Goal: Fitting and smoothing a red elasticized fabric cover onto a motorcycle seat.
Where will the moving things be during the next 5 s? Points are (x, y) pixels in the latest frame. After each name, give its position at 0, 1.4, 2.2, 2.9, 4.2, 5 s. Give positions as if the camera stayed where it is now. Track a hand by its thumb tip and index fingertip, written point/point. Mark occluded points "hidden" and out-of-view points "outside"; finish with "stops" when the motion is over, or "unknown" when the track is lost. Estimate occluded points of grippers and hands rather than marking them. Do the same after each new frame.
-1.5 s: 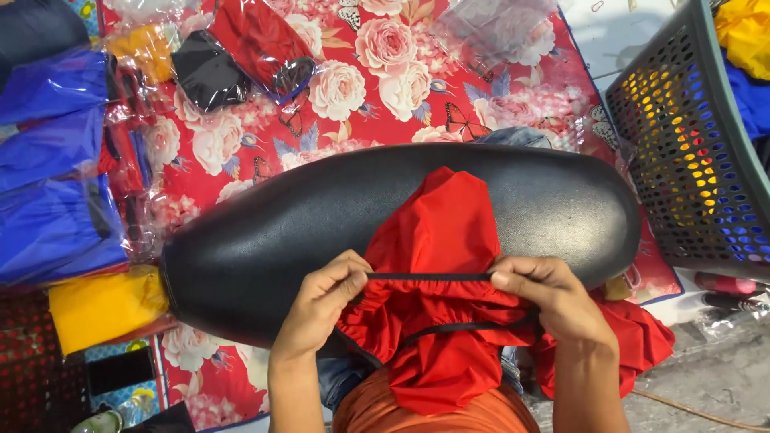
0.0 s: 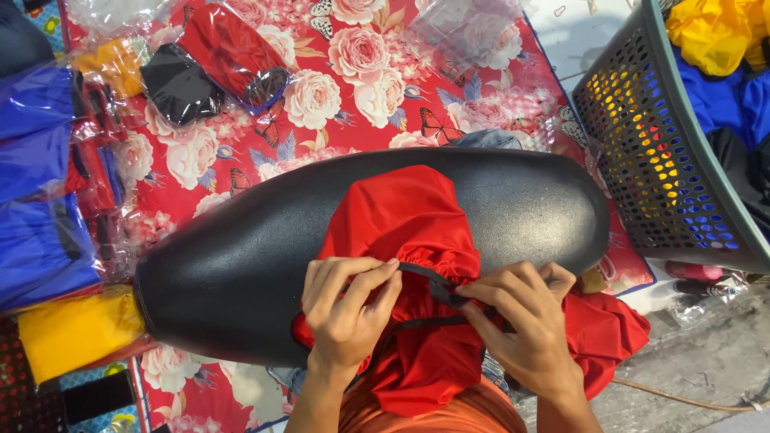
red elasticized seat cover with black trim: (411, 277) (413, 278) (409, 283) (399, 276) (399, 273) (387, 270)
left hand: (395, 258)/(394, 269) (366, 241)/(367, 256) (408, 257)/(398, 234) (366, 228)/(413, 264) (395, 257)/(396, 257) (342, 291)/(343, 305)
right hand: (458, 300)/(460, 292) (484, 240)/(490, 250) (453, 254)/(456, 237) (449, 258)/(445, 277) (442, 304)/(455, 285) (540, 251)/(540, 286)

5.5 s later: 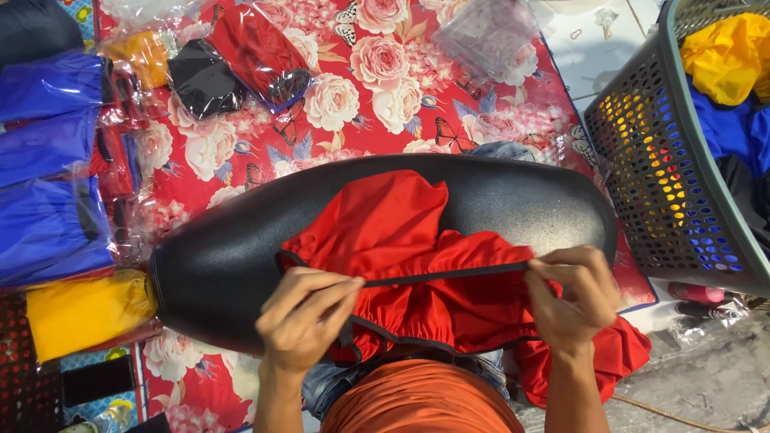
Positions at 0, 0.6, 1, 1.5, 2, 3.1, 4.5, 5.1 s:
red elasticized seat cover with black trim: (403, 265) (398, 264) (402, 263) (399, 262) (392, 258) (405, 262) (392, 262) (386, 258)
left hand: (358, 281)/(358, 281) (377, 276)/(372, 288) (370, 272)/(369, 281) (358, 298)/(356, 319) (436, 306)/(412, 308) (359, 277)/(356, 285) (395, 288)/(396, 280) (453, 307)/(432, 296)
right hand: (536, 254)/(539, 270) (472, 278)/(477, 288) (484, 268)/(482, 280) (474, 271)/(478, 289) (483, 272)/(492, 296) (546, 259)/(545, 291) (467, 282)/(467, 276) (494, 269)/(508, 295)

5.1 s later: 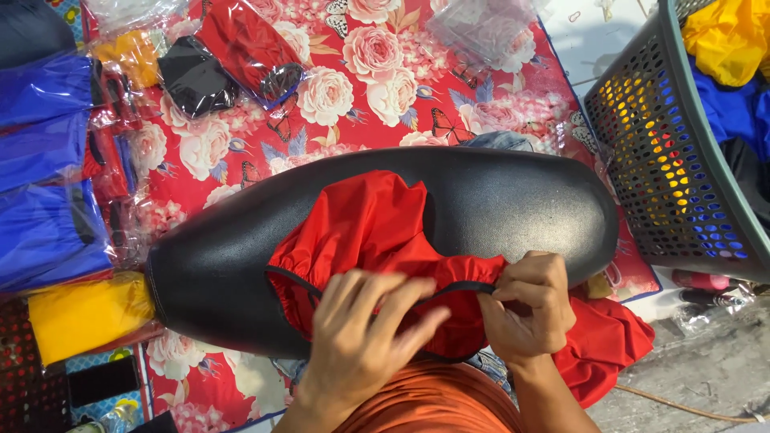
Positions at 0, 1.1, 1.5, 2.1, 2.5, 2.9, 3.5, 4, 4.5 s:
red elasticized seat cover with black trim: (379, 259) (387, 261) (384, 266) (386, 263) (386, 260) (388, 258) (401, 257) (392, 264) (384, 262)
left hand: (446, 308)/(424, 298) (381, 275)/(387, 265) (368, 267)/(373, 276) (406, 304)/(404, 287) (370, 290)/(382, 302) (434, 349)/(394, 347) (397, 275)/(394, 280) (342, 274)/(338, 276) (348, 255)/(356, 277)
right hand: (489, 266)/(503, 293) (489, 263)/(495, 266) (483, 263)/(485, 283) (462, 288)/(458, 284) (494, 257)/(505, 274) (509, 261)/(521, 280) (498, 264)/(500, 266) (496, 260)/(506, 260) (479, 258)/(477, 277)

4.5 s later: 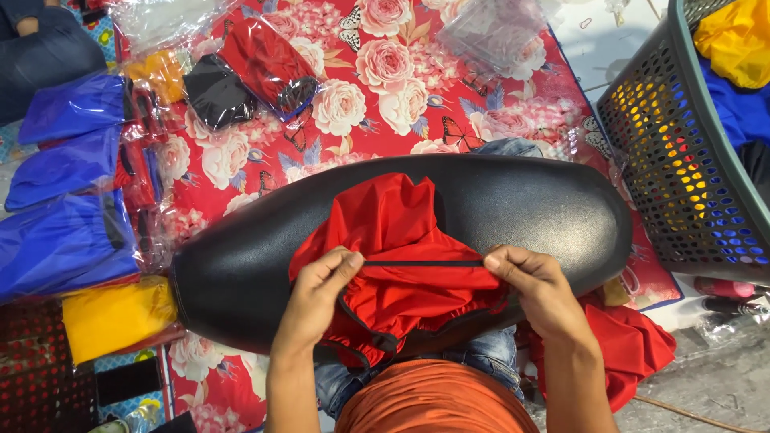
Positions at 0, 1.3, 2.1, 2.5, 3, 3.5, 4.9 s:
red elasticized seat cover with black trim: (392, 262) (393, 248) (402, 255) (400, 255) (397, 251) (398, 246) (402, 245)
left hand: (357, 255)/(366, 277) (394, 257)/(393, 267) (363, 285)/(365, 277) (351, 266)/(356, 281) (354, 284)/(379, 283) (434, 289)/(431, 282) (356, 272)/(358, 284)
right hand: (487, 259)/(485, 278) (479, 269)/(485, 278) (491, 260)/(499, 257) (485, 257)/(489, 277) (474, 273)/(481, 279) (452, 279)/(468, 293) (477, 267)/(476, 281)

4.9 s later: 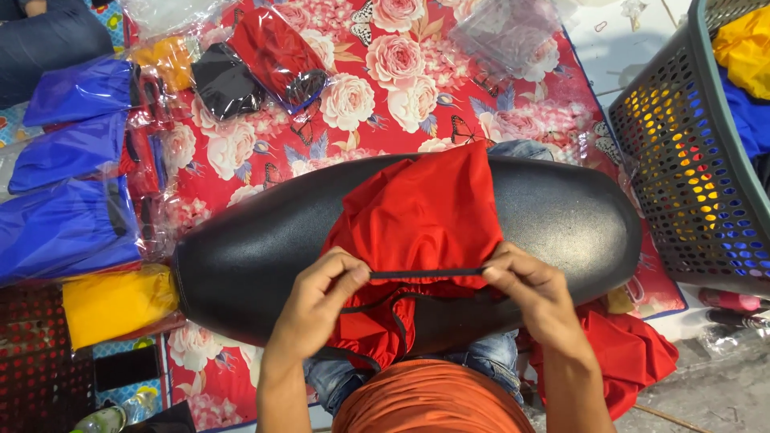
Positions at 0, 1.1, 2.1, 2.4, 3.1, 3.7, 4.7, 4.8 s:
red elasticized seat cover with black trim: (411, 247) (409, 240) (410, 262) (408, 265) (404, 269) (401, 267) (381, 274) (379, 269)
left hand: (365, 272)/(366, 283) (435, 277)/(428, 275) (332, 277)/(322, 284) (357, 279)/(353, 271) (338, 268)/(344, 282) (320, 258)/(330, 248) (392, 266)/(394, 272) (383, 267)/(384, 273)
right hand: (486, 272)/(485, 286) (475, 275)/(491, 288) (506, 265)/(512, 270) (461, 296)/(465, 268) (479, 269)/(473, 294) (483, 327)/(474, 291) (469, 256)/(471, 262) (480, 253)/(479, 259)

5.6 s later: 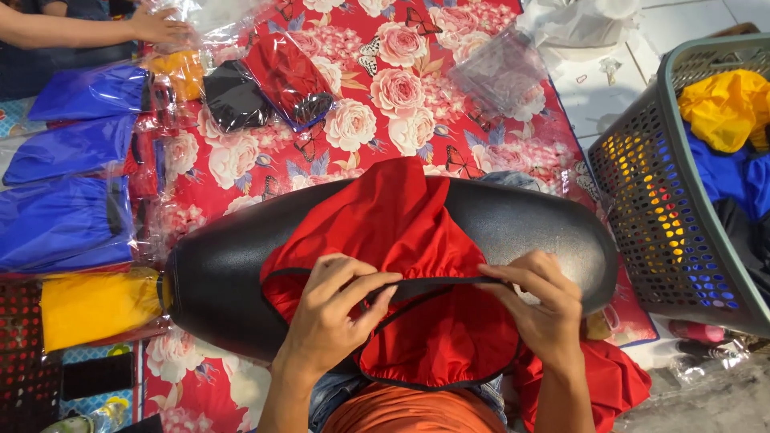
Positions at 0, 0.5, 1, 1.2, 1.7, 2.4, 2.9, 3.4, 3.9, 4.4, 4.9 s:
red elasticized seat cover with black trim: (397, 271) (398, 270) (398, 262) (395, 264) (393, 255) (409, 257) (396, 260) (391, 263) (393, 258) (389, 264) (390, 257)
left hand: (391, 286)/(393, 280) (356, 260)/(361, 277) (371, 262)/(375, 263) (363, 293)/(356, 304) (455, 304)/(441, 296) (396, 265)/(398, 268) (410, 284)/(418, 269) (360, 250)/(362, 265) (404, 283)/(408, 268) (401, 285)/(402, 284) (448, 266)/(445, 270)
right hand: (483, 283)/(485, 272) (505, 266)/(502, 285) (467, 284)/(471, 280) (482, 274)/(491, 292) (481, 284)/(494, 303) (536, 270)/(539, 282) (491, 278)/(495, 273) (497, 268)/(490, 283) (464, 285)/(476, 272) (500, 279)/(517, 296) (495, 276)/(508, 294)

